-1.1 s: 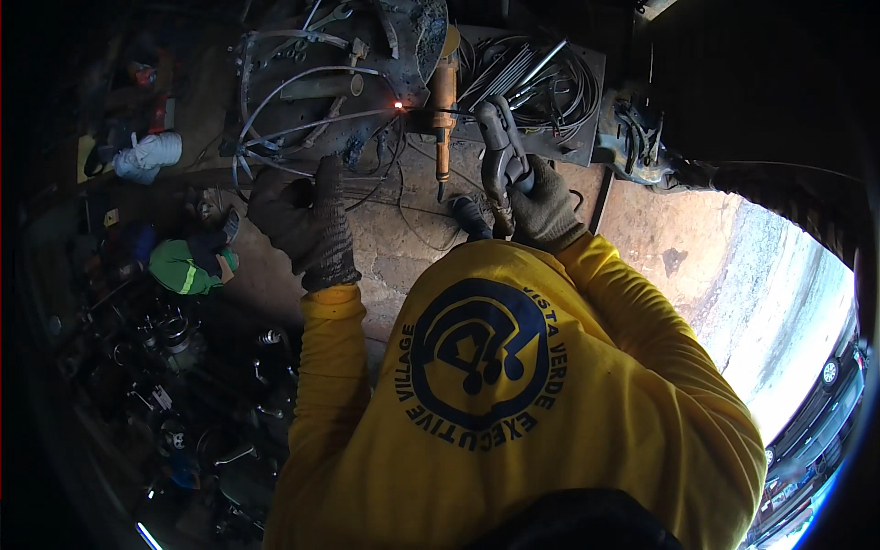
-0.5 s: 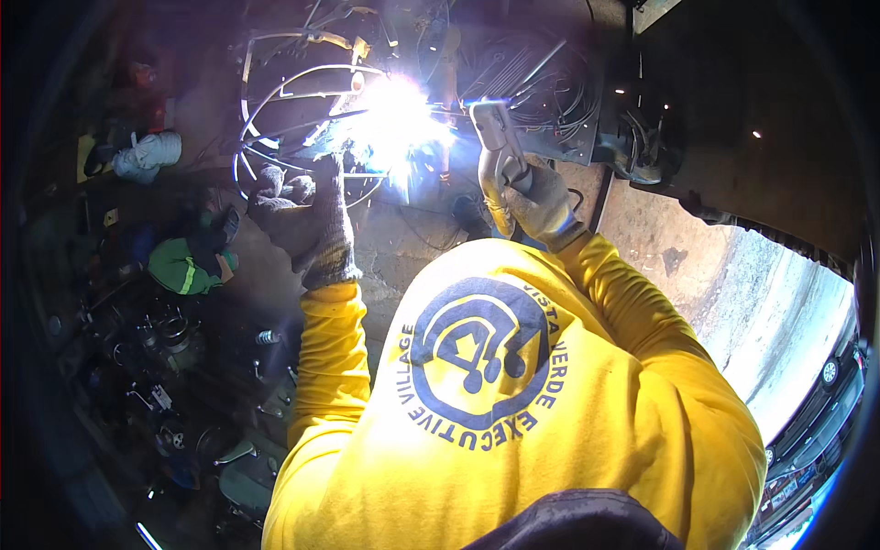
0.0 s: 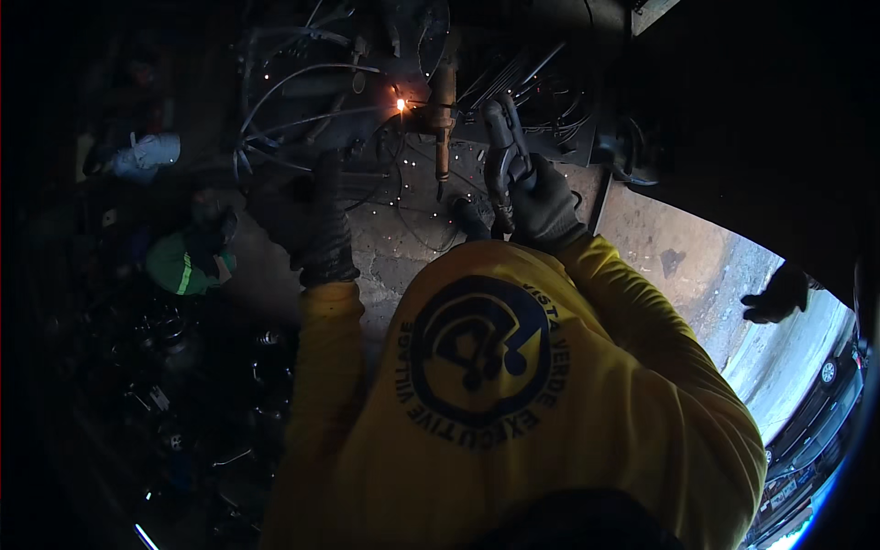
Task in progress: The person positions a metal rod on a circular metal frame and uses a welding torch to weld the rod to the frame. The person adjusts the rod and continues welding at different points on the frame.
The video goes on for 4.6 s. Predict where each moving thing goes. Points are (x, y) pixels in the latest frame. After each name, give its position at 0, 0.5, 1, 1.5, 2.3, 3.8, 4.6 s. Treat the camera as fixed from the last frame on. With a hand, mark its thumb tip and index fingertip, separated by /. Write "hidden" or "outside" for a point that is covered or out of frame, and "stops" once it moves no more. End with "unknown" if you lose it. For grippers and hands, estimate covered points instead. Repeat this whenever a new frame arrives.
welding electrode holder with electrode: (503, 140) (500, 141) (507, 141) (498, 146) (495, 143) (490, 153) (517, 166)
left hand: (333, 154)/(309, 156) (332, 152)/(289, 153) (323, 154)/(297, 160) (326, 146)/(284, 155) (336, 140)/(269, 156) (326, 146)/(274, 150) (333, 144)/(278, 148)
right hand: (513, 180)/(513, 162) (503, 188)/(506, 165) (507, 182)/(509, 164) (505, 185)/(511, 158) (500, 188)/(503, 161) (505, 191)/(508, 160) (519, 203)/(524, 170)

